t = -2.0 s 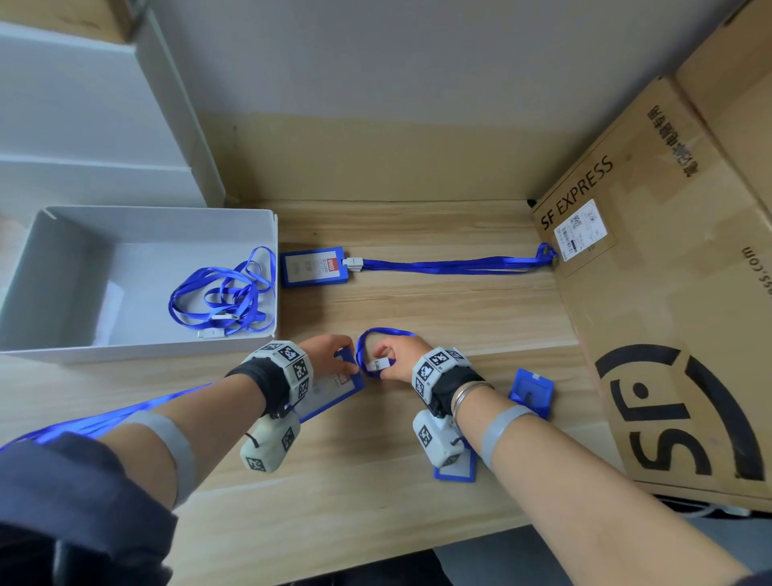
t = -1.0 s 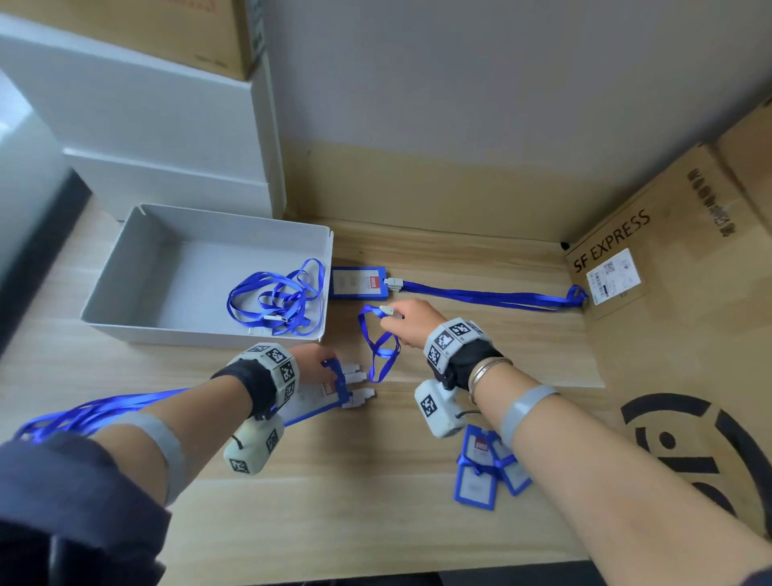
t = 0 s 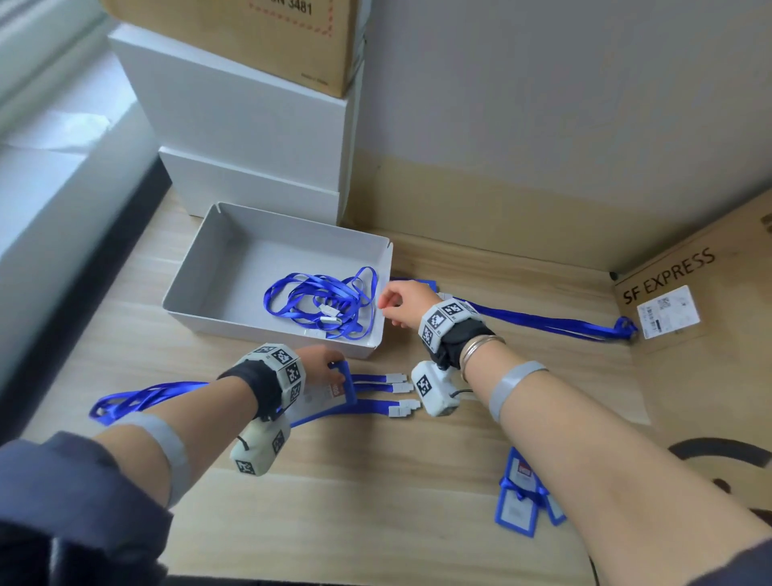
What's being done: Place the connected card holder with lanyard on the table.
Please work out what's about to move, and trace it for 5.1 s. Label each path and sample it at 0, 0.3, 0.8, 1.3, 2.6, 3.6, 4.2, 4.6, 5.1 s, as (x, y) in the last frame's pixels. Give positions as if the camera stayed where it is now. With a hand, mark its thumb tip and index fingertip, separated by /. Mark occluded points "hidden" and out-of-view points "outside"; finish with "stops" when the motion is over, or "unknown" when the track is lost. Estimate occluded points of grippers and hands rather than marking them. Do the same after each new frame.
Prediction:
blue card holder: (321, 395) (340, 399) (357, 410) (376, 410) (428, 399) (436, 387) (435, 392) (430, 393) (440, 383)
blue lanyard with white clip: (370, 407) (370, 407) (381, 411) (398, 374) (456, 409) (450, 427) (452, 429) stops
left hand: (341, 374)/(339, 368) (361, 380)/(357, 372) (370, 396)/(368, 394) (393, 390)/(389, 390) (449, 381)/(441, 383) (444, 379)/(441, 369) (444, 385)/(440, 373) (440, 384)/(435, 370) (449, 377)/(445, 357)
right hand: (386, 311)/(379, 310) (404, 371)/(400, 368) (406, 414)/(399, 406) (417, 357)/(419, 357) (456, 375)/(451, 380) (456, 377)/(443, 373) (456, 380)/(447, 381) (452, 369)/(449, 380) (466, 376)/(457, 371)

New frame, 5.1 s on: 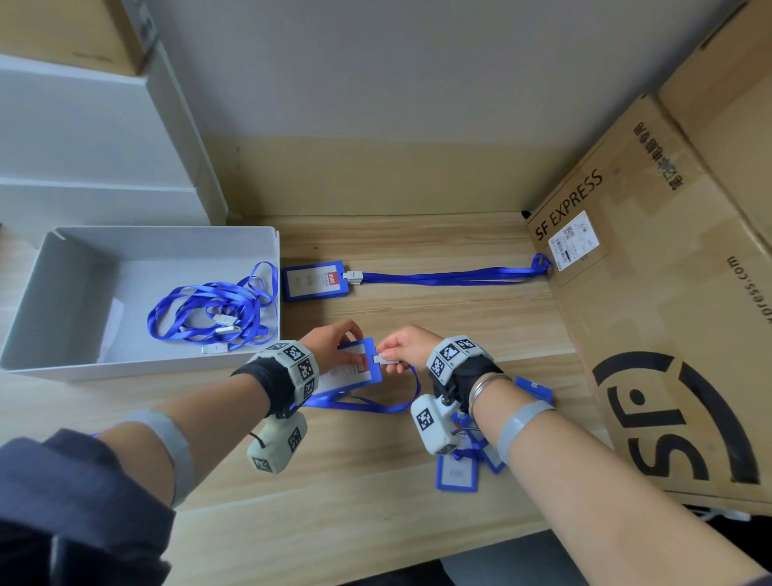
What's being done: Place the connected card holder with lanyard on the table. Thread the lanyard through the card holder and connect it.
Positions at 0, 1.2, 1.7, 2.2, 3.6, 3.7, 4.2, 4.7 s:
blue card holder: (345, 372) (339, 275) (334, 275) (336, 275) (315, 281) stops
blue lanyard with white clip: (388, 408) (473, 291) (449, 275) stops
blue card holder: (486, 449) (486, 449) (486, 449) (486, 449) (484, 426) (471, 405) (386, 355) (365, 352)
blue lanyard with white clip: hidden (491, 437) (491, 437) (491, 437) (489, 425) (475, 404) (389, 354) (365, 350)
left hand: (363, 360)/(359, 339) (345, 296)/(340, 261) (336, 295)/(333, 260) (337, 298)/(335, 255) (366, 363)/(375, 357) (370, 363)/(378, 357) (380, 367)/(381, 352) (359, 364)/(359, 349)
right hand: (383, 354)/(376, 350) (488, 300)/(485, 300) (541, 266)/(528, 268) (545, 277)/(527, 262) (485, 398)/(477, 391) (476, 377)/(468, 370) (405, 333)/(402, 325) (386, 352)/(391, 342)

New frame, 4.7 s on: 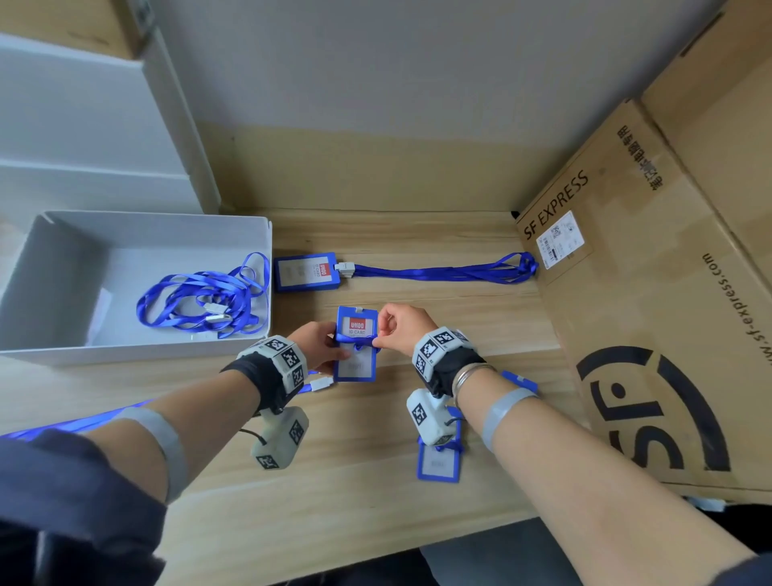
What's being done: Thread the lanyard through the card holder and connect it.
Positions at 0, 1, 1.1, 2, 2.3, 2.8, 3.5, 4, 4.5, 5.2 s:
blue card holder: (356, 344) (352, 384) (350, 378) (351, 364) (345, 372) (339, 373) (320, 380) (319, 375) (322, 380) (305, 392)
blue lanyard with white clip: (356, 341) (373, 334) (377, 331) (373, 371) (369, 324) (365, 332) (376, 361) (377, 361) (373, 361) (364, 342)
left hand: (350, 353)/(350, 339) (342, 383)/(345, 350) (338, 378)/(338, 347) (343, 362)/(337, 336) (335, 373)/(332, 352) (325, 366)/(333, 353) (355, 363)/(347, 358) (354, 363)/(352, 363) (361, 360)/(344, 359) (327, 370)/(326, 360)
right hand: (376, 342)/(381, 332) (396, 306)/(391, 305) (401, 304)/(395, 302) (358, 353)/(361, 345) (398, 341)/(391, 337) (381, 356)/(356, 350) (360, 349)/(362, 360) (362, 349)/(361, 357) (361, 356)/(365, 363) (374, 378)/(375, 362)

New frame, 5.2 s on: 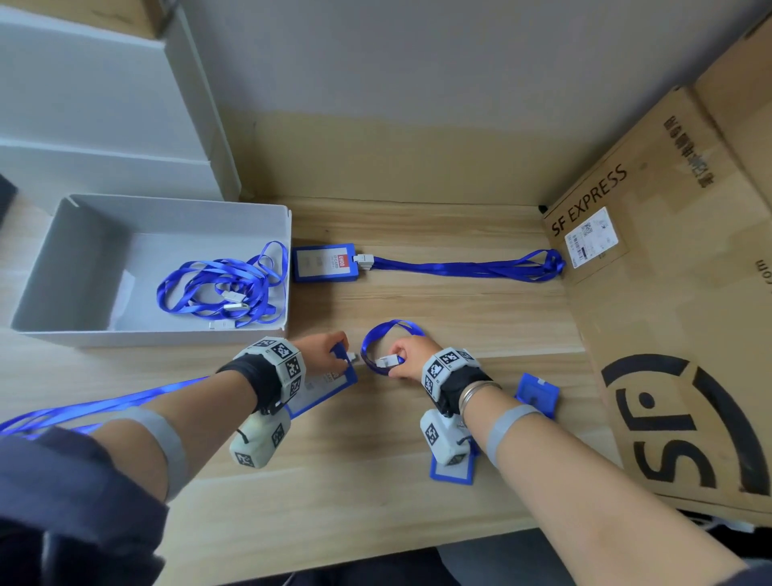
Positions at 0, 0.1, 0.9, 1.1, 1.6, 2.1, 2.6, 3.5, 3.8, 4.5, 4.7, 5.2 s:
blue card holder: (321, 384) (314, 388) (265, 384) (246, 386) (209, 396) (253, 402) (273, 408) (308, 391) (327, 378) (340, 380) stops
blue lanyard with white clip: (381, 336) (382, 336) (345, 291) (293, 252) (229, 292) (229, 292) (229, 292) hidden hidden hidden hidden hidden
blue lanyard with white clip: hidden hidden (311, 381) (311, 381) (311, 381) (311, 381) (324, 382) (387, 373) (396, 383) (397, 387) stops
left hand: (343, 364)/(342, 353) (335, 369)/(336, 357) (284, 362)/(285, 356) (265, 367)/(266, 364) (236, 375)/(236, 376) (274, 382)/(277, 376) (293, 387)/(303, 366) (334, 375)/(332, 354) (346, 352)/(348, 347) (372, 361)/(368, 371) (373, 361)/(369, 370) (357, 357)/(361, 343)
right hand: (390, 374)/(392, 357) (389, 378)/(391, 366) (344, 277)/(351, 286) (286, 240)/(281, 247) (259, 280)/(255, 270) (334, 366)/(327, 365) (339, 381)/(333, 377) (375, 334)/(371, 345) (388, 353)/(386, 361) (374, 356)/(369, 357) (377, 356)/(371, 356) (381, 353)/(392, 360)

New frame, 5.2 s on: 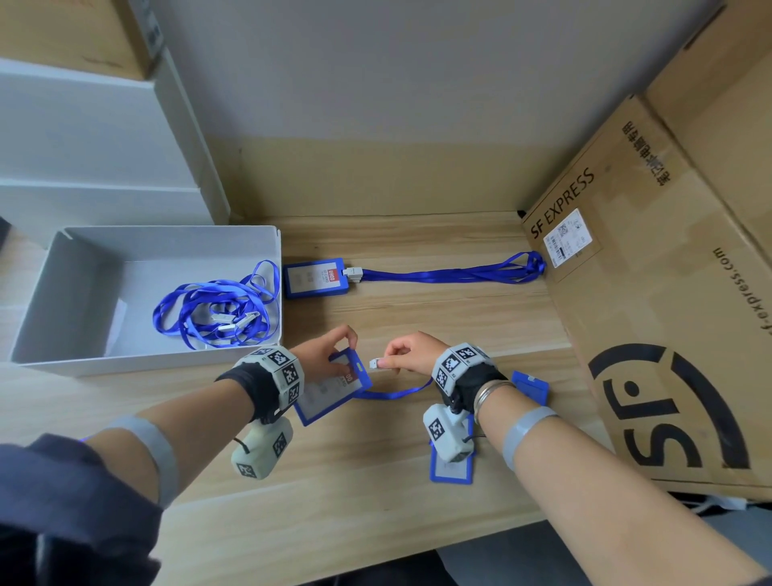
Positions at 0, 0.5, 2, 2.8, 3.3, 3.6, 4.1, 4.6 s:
blue card holder: (332, 388) (339, 385) (335, 385) (334, 384) (355, 343) (343, 319) (335, 292) (332, 271)
blue lanyard with white clip: (397, 394) (398, 398) (397, 398) (397, 398) (394, 392) (425, 328) (464, 296) (450, 267)
left hand: (351, 367)/(354, 353) (359, 367)/(354, 353) (354, 367)/(352, 354) (353, 368)/(352, 353) (367, 364)/(362, 315) (353, 343)/(350, 294) (345, 314)/(340, 273) (336, 291)/(331, 251)
right hand: (374, 361)/(385, 367) (374, 365)/(360, 363) (372, 368)/(364, 368) (369, 364)/(365, 368) (378, 331)/(373, 332) (419, 333)/(438, 332) (468, 309)/(482, 307) (530, 264)/(523, 263)

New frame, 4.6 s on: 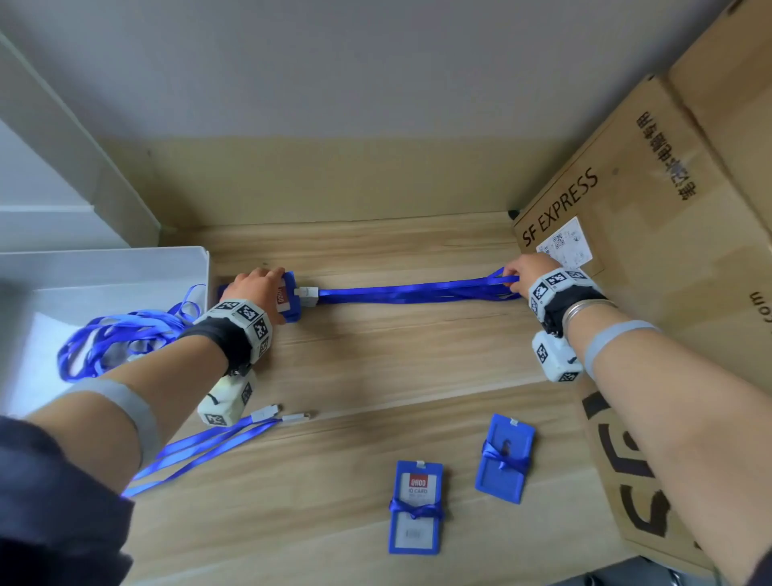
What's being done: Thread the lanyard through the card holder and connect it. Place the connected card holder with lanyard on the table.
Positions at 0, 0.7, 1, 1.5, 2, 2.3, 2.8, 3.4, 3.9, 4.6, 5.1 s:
blue card holder: (277, 298) (277, 301) (278, 299) (256, 307) stops
blue card holder: (416, 507) (416, 507) (416, 507) (416, 507) (419, 503) (401, 471) (338, 409) (317, 386) (330, 406) (310, 413) (319, 409)
blue lanyard with white clip: (416, 510) (416, 510) (416, 510) (416, 510) (417, 512) (398, 480) (334, 419) (312, 393) (330, 412) (369, 432) (344, 462)
left hand: (284, 322)/(280, 271) (284, 324)/(279, 273) (298, 319)/(290, 267) (313, 360)/(317, 349) (305, 404)/(314, 400) (317, 420)/(325, 410) (319, 423)/(322, 406) (304, 406)/(302, 387) (308, 426)/(312, 383) (289, 427)/(292, 375) (300, 423)/(303, 375)
right hand: (517, 285)/(509, 282) (524, 300)/(507, 275) (512, 289)/(502, 284) (436, 367)/(430, 369) (407, 472)/(409, 461) (392, 430)/(391, 424) (349, 374)/(344, 366) (341, 394)/(335, 388) (371, 382)/(363, 381) (384, 381)/(381, 381) (327, 406)/(333, 397)

